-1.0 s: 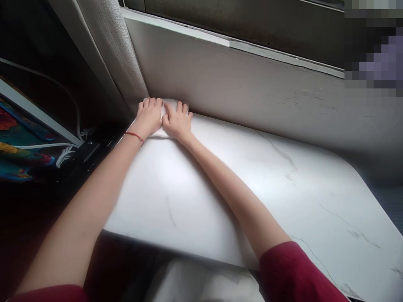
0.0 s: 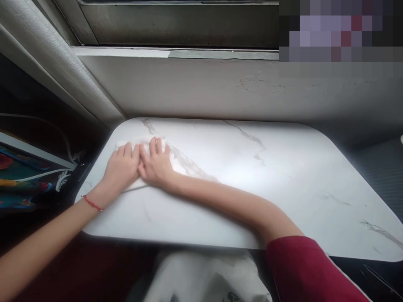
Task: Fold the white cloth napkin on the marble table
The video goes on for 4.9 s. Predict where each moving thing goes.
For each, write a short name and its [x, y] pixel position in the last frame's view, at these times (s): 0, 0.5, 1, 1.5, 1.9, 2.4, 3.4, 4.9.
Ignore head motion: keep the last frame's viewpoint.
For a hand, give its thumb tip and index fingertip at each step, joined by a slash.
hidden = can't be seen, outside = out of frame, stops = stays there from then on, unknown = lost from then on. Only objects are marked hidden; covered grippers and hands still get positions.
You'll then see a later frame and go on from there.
folded white cloth napkin: [142, 164] [188, 164] [207, 134] [207, 136] [207, 134] [215, 148] [252, 133] [302, 163]
left hand: [139, 160]/[141, 148] [185, 157]/[186, 149] [208, 127]/[206, 119] [208, 126]/[204, 116] [209, 126]/[203, 116] [220, 144]/[211, 132] [255, 129]/[250, 120] [315, 165]/[306, 144]
right hand: [141, 162]/[141, 144] [188, 165]/[190, 150] [212, 130]/[209, 120] [212, 130]/[207, 118] [211, 129]/[207, 118] [222, 145]/[216, 132] [258, 129]/[253, 119] [318, 162]/[309, 148]

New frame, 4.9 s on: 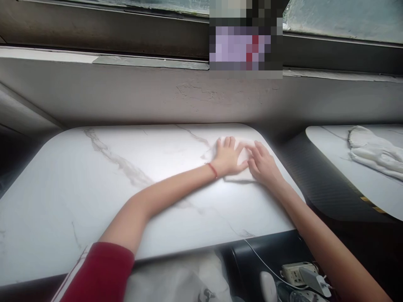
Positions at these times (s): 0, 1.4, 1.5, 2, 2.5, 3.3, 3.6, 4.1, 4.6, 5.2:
folded white cloth napkin: [240, 161] [269, 186] [268, 187] [218, 153] [187, 141] [182, 213] [172, 179] [137, 142] [134, 141] [129, 171]
left hand: [247, 162]/[241, 145] [274, 190]/[267, 168] [274, 194]/[268, 171] [220, 154]/[216, 137] [188, 141]/[185, 128] [182, 217]/[185, 187] [171, 177]/[171, 156] [132, 139]/[136, 129] [133, 135]/[132, 124] [128, 164]/[127, 151]
right hand: [249, 159]/[244, 147] [279, 187]/[272, 170] [279, 191]/[272, 173] [223, 151]/[219, 136] [192, 139]/[189, 126] [184, 213]/[182, 182] [175, 174]/[173, 154] [141, 137]/[139, 126] [138, 135]/[137, 120] [133, 165]/[132, 148]

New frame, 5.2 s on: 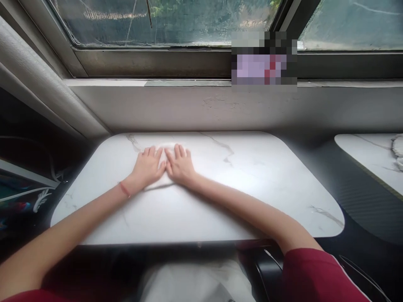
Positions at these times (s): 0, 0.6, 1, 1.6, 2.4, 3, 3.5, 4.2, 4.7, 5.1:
folded white cloth napkin: [162, 167] [103, 194] [124, 158] [144, 166] [187, 162] [191, 147] [192, 144] [219, 186] [245, 148] [249, 146]
left hand: [163, 161]/[162, 150] [102, 181]/[102, 174] [118, 152]/[119, 149] [142, 159]/[139, 153] [185, 154]/[183, 149] [189, 139]/[187, 134] [191, 139]/[188, 133] [221, 177]/[218, 167] [245, 141]/[243, 136] [248, 138]/[245, 132]
right hand: [166, 162]/[165, 148] [107, 187]/[105, 168] [125, 155]/[120, 144] [145, 162]/[142, 150] [188, 158]/[185, 145] [192, 142]/[190, 134] [193, 141]/[192, 133] [225, 182]/[220, 166] [249, 146]/[246, 136] [252, 143]/[250, 133]

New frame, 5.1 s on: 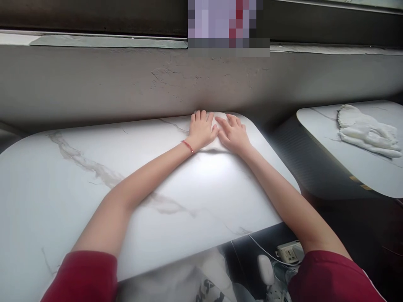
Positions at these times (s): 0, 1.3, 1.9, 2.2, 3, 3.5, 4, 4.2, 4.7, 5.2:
folded white cloth napkin: [216, 133] [259, 165] [235, 130] [235, 129] [233, 176] [198, 136] [197, 131] [197, 131] [212, 198] [225, 206]
left hand: [214, 125]/[211, 117] [252, 158]/[251, 147] [224, 122]/[224, 117] [222, 121]/[220, 118] [222, 166]/[221, 165] [188, 127]/[189, 125] [186, 122]/[186, 121] [183, 122]/[184, 120] [202, 190]/[204, 179] [220, 204]/[223, 184]
right hand: [219, 130]/[216, 119] [253, 150]/[248, 138] [228, 117]/[227, 109] [228, 118]/[228, 109] [230, 169]/[233, 152] [195, 129]/[199, 117] [191, 123]/[194, 113] [191, 123]/[194, 113] [213, 189]/[213, 177] [224, 199]/[222, 187]

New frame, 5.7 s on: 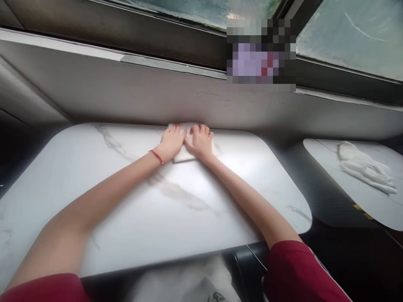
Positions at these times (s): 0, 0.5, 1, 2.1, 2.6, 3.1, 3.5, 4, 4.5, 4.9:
folded white cloth napkin: [191, 144] [184, 141] [179, 189] [101, 150] [95, 154] [111, 193] [162, 163] [187, 140] [187, 142] [200, 169]
left hand: [183, 139]/[186, 132] [178, 137]/[181, 130] [165, 186]/[175, 171] [98, 148]/[95, 135] [90, 154]/[87, 139] [105, 196]/[99, 176] [160, 162]/[156, 149] [186, 137]/[183, 130] [186, 140]/[180, 128] [203, 168]/[195, 154]
right hand: [188, 138]/[192, 134] [185, 135]/[189, 129] [183, 192]/[180, 170] [102, 154]/[105, 133] [96, 159]/[101, 137] [111, 201]/[109, 171] [162, 167]/[163, 147] [187, 140]/[189, 128] [189, 142]/[189, 129] [203, 171]/[202, 154]

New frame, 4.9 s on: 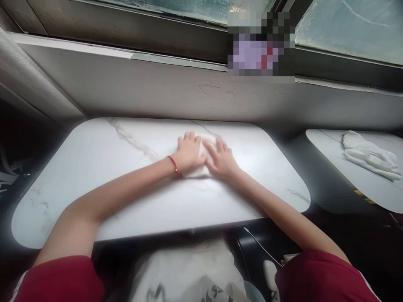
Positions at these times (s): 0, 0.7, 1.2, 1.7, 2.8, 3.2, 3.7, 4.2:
folded white cloth napkin: [203, 157] [218, 196] [218, 142] [230, 135] [275, 157] [248, 134] [247, 132] [246, 170]
left hand: [205, 155]/[198, 143] [223, 199]/[220, 181] [219, 144]/[216, 133] [232, 136]/[227, 126] [276, 160]/[274, 148] [249, 134]/[247, 125] [246, 132]/[244, 125] [246, 173]/[242, 156]
right hand: [205, 158]/[204, 143] [226, 194]/[219, 172] [221, 143]/[220, 131] [232, 135]/[231, 124] [276, 158]/[276, 147] [251, 133]/[251, 124] [249, 130]/[249, 123] [252, 168]/[248, 154]

